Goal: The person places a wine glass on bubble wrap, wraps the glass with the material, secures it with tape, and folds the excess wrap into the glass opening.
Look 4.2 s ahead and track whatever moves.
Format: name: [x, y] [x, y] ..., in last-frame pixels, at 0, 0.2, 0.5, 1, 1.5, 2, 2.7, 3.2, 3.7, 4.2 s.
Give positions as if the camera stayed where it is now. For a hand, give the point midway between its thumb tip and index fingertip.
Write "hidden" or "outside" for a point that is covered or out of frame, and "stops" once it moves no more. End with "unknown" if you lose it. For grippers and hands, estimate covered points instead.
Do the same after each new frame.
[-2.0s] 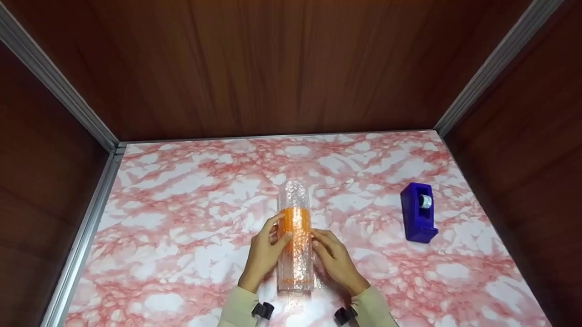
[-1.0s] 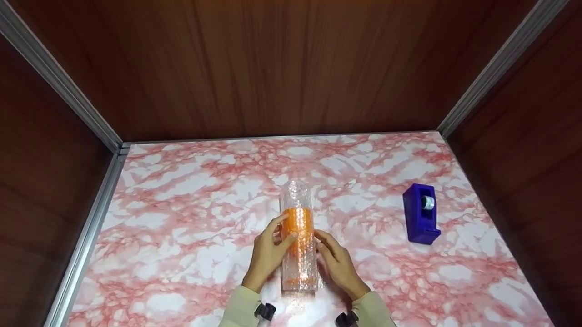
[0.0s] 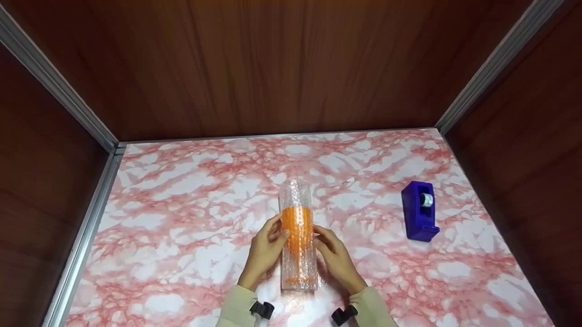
left hand: [291, 218] [293, 218] [294, 219] [295, 218] [298, 217] [301, 217] [307, 216] [306, 215] [295, 218] [296, 219]

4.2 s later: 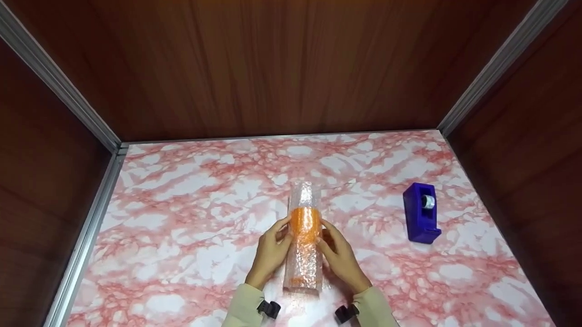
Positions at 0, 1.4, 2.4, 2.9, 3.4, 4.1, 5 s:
orange wine glass: [305, 233] [308, 233] [310, 233] [310, 234] [311, 236] [312, 236] [316, 237]

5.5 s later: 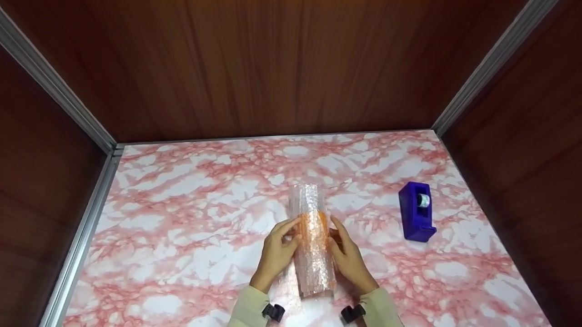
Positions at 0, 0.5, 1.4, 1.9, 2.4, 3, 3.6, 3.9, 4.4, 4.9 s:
right hand: [333, 225] [328, 224] [327, 228] [328, 226] [326, 226] [327, 227] [327, 230] [327, 229] [330, 232] [348, 230]

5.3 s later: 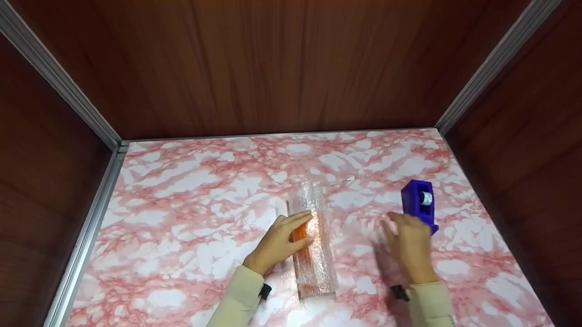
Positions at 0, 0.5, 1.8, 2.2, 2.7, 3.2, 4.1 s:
piece of clear tape: hidden hidden hidden [431, 231] [425, 234] [425, 235] [349, 223]
right hand: [389, 215] [435, 211] [441, 218] [440, 230] [429, 230] [427, 237] [356, 223]

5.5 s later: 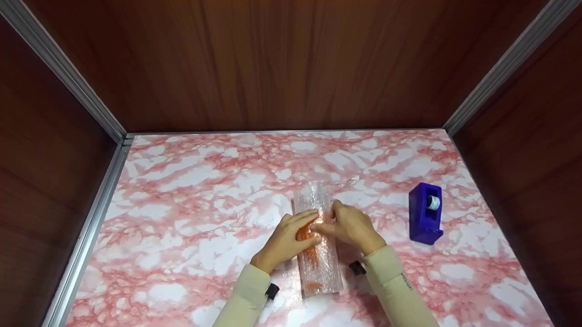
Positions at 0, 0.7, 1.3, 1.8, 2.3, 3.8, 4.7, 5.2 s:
orange wine glass: [314, 235] [313, 236] [315, 233] [319, 220] [318, 221] [311, 224] [315, 224] [317, 220]
clear bubble wrap sheet: [316, 239] [315, 239] [316, 234] [320, 228] stops
left hand: [324, 224] [309, 213] [309, 210] [314, 212] [313, 223] [313, 230] [319, 224] [320, 228]

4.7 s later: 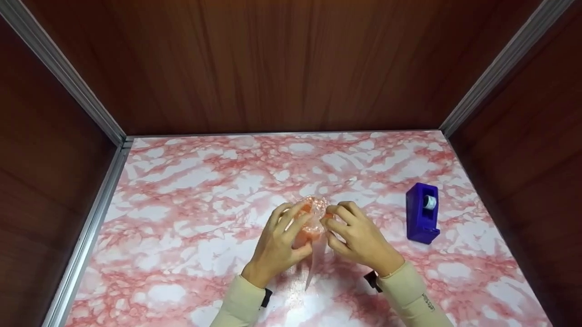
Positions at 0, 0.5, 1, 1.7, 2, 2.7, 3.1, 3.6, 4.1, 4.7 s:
left hand: [317, 224] [318, 227] [318, 227] [316, 241] [317, 239] stops
right hand: [332, 224] [329, 222] [324, 226] [324, 235] [324, 236] [325, 234] stops

